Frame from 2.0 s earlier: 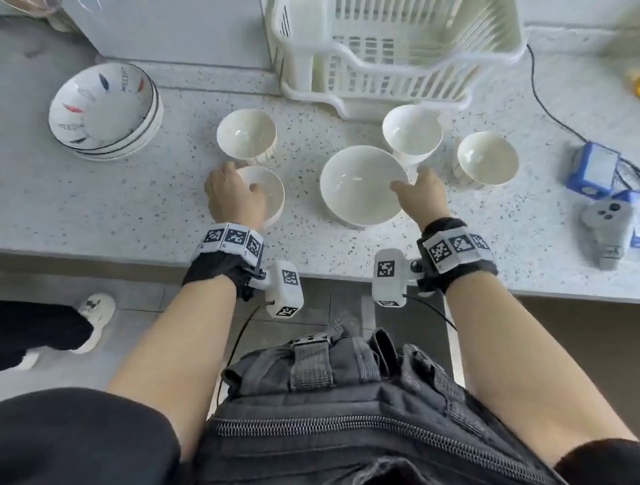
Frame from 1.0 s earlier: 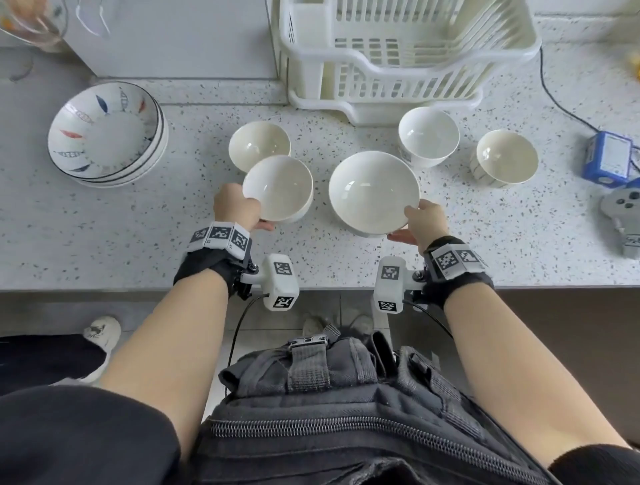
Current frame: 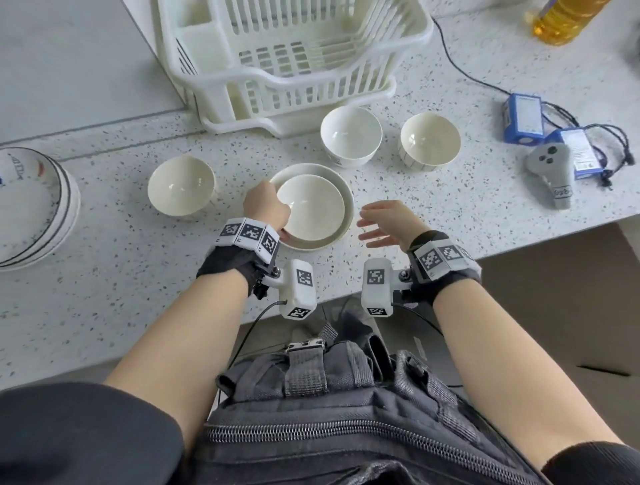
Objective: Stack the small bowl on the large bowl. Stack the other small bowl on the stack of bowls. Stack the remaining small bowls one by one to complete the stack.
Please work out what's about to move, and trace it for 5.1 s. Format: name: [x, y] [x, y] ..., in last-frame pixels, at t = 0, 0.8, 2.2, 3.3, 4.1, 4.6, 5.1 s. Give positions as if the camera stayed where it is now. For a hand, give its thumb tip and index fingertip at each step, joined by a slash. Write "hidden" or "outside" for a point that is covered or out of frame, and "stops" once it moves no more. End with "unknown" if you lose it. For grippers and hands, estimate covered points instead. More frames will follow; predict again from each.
small bright white bowl: [351, 136] [353, 132] [311, 196] [308, 200] stops
small cream bowl: [181, 186] [181, 186] [181, 186] [181, 186] [184, 186] [225, 140] [309, 185]
left hand: [280, 210]/[274, 203] [274, 199]/[272, 202] [265, 210]/[267, 192] [263, 209]/[263, 192] [188, 212]/[197, 219] [189, 165]/[193, 151] [267, 176]/[275, 180]
right hand: [361, 214]/[359, 211] [368, 143]/[363, 155] [349, 204]/[345, 206] [347, 206]/[341, 215] [358, 200]/[348, 213] [362, 205]/[350, 216] [353, 201]/[351, 190]

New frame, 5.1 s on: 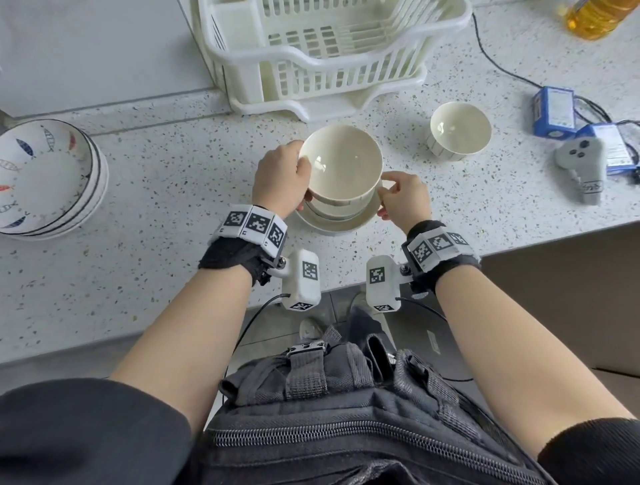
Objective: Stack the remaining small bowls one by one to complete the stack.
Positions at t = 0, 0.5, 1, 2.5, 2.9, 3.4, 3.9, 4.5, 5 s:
small cream bowl: [460, 130] [460, 130] [460, 130] [433, 143] [406, 107] [352, 155] [340, 163] stops
left hand: [300, 153]/[306, 159] [306, 157]/[304, 161] [305, 164]/[305, 166] [294, 180]/[299, 200] [300, 175]/[302, 193] [303, 173]/[296, 172] [301, 173]/[303, 182] [300, 199]/[302, 192] [309, 213]/[312, 203]
right hand: [381, 185]/[379, 175] [377, 174]/[366, 179] [377, 178]/[367, 185] [442, 170]/[436, 172] [429, 145]/[411, 151] [390, 174]/[375, 181] [378, 177]/[365, 178] [401, 168]/[388, 178] [364, 217]/[354, 210]

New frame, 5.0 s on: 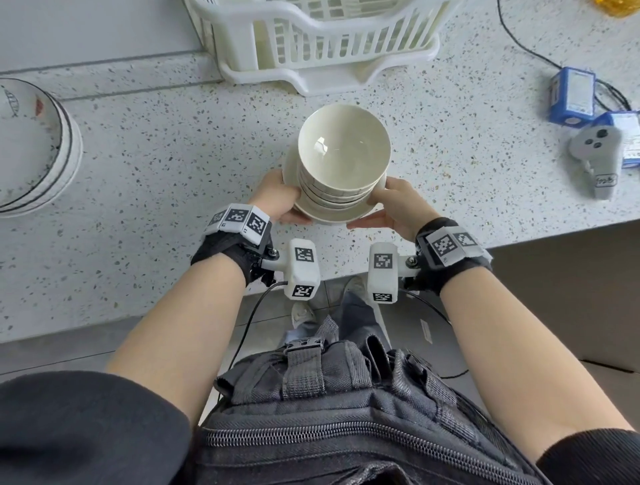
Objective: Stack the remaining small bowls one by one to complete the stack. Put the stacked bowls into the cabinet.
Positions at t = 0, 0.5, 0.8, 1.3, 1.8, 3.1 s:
large white bowl: [333, 187] [327, 232] [343, 302] [347, 357] [337, 313] [315, 233]
small white bowl: [336, 177] [331, 225] [346, 298] [352, 357] [341, 313] [315, 232]
small bright white bowl: [339, 169] [334, 220] [349, 296] [357, 358] [344, 313] [316, 229]
small cream bowl: [341, 160] [336, 213] [353, 291] [361, 357] [347, 312] [318, 225]
small cream bowl: [344, 148] [340, 199] [354, 273] [365, 340] [352, 302] [321, 213]
left hand: [306, 198]/[309, 187] [294, 257]/[304, 241] [313, 334]/[320, 311] [316, 376]/[327, 364] [268, 306]/[270, 285] unknown
right hand: [365, 205]/[354, 197] [365, 256]/[354, 247] [384, 325]/[368, 317] [386, 387]/[371, 374] [357, 342]/[350, 330] [331, 248]/[327, 240]

